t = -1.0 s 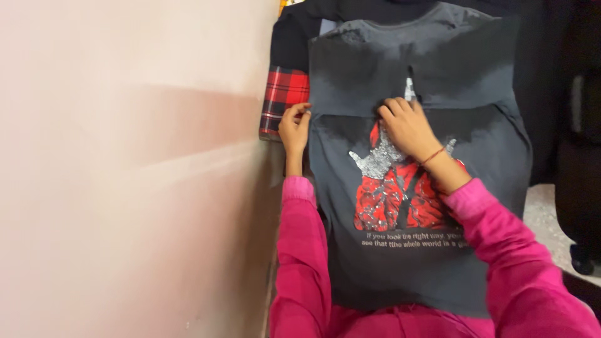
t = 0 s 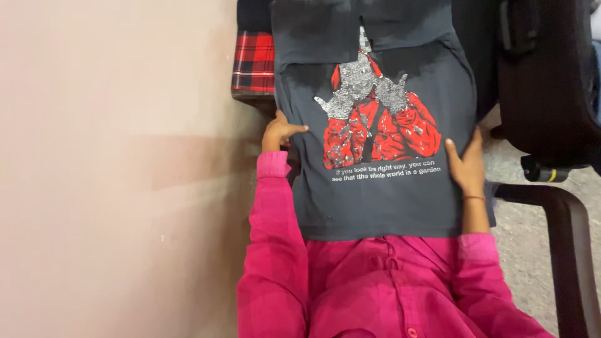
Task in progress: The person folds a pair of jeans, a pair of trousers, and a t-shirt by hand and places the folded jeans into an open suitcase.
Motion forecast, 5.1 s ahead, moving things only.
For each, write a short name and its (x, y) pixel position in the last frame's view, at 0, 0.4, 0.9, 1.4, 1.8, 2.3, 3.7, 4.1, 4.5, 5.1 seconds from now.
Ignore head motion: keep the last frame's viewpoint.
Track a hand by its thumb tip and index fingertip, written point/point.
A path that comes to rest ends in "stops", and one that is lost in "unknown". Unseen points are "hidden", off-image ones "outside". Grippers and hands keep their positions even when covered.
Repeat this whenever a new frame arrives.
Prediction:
dark grey t-shirt with red graphic print: (376, 105) (370, 105) (395, 120) (391, 118) (392, 136) (394, 132) (386, 123) (390, 123) (392, 128) (386, 133)
left hand: (304, 127)/(280, 116) (289, 120)/(288, 124) (303, 133)/(304, 140) (308, 196)/(311, 178) (318, 240)/(299, 206) (335, 259)/(324, 219) (352, 159)/(357, 143) (345, 134)/(342, 99) (340, 155)/(328, 97) (414, 88)/(408, 74)
right hand: (448, 140)/(475, 128) (474, 182)/(488, 181) (535, 205)/(555, 192) (570, 199)/(587, 189) (442, 126)/(458, 104) (288, 59)/(297, 48) (347, 129)/(361, 91) (352, 157)/(353, 128) (357, 244)/(348, 210) (471, 192)/(480, 192)

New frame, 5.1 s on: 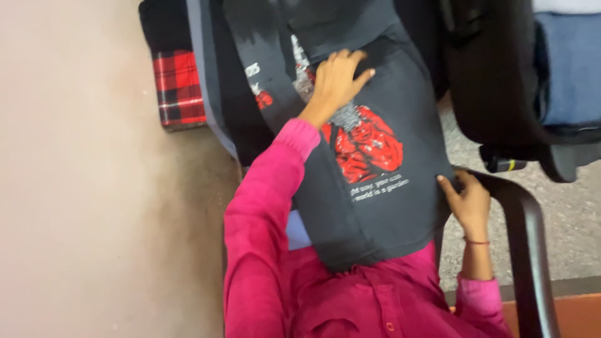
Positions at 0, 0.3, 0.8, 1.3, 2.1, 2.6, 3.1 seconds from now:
dark grey t-shirt with red graphic print: (347, 127) (344, 123) (338, 121) (321, 126) (324, 117) (325, 133) (318, 64)
left hand: (371, 75)/(362, 59) (394, 26)/(388, 7) (367, 8)/outside (310, 14)/outside (263, 22)/(231, 4) (253, 34)/(231, 26) outside
right hand: (441, 178)/(451, 175) (440, 175)/(448, 168) (421, 183)/(430, 176) (372, 212)/(369, 194) (365, 136)/(366, 113) (316, 22)/outside unknown

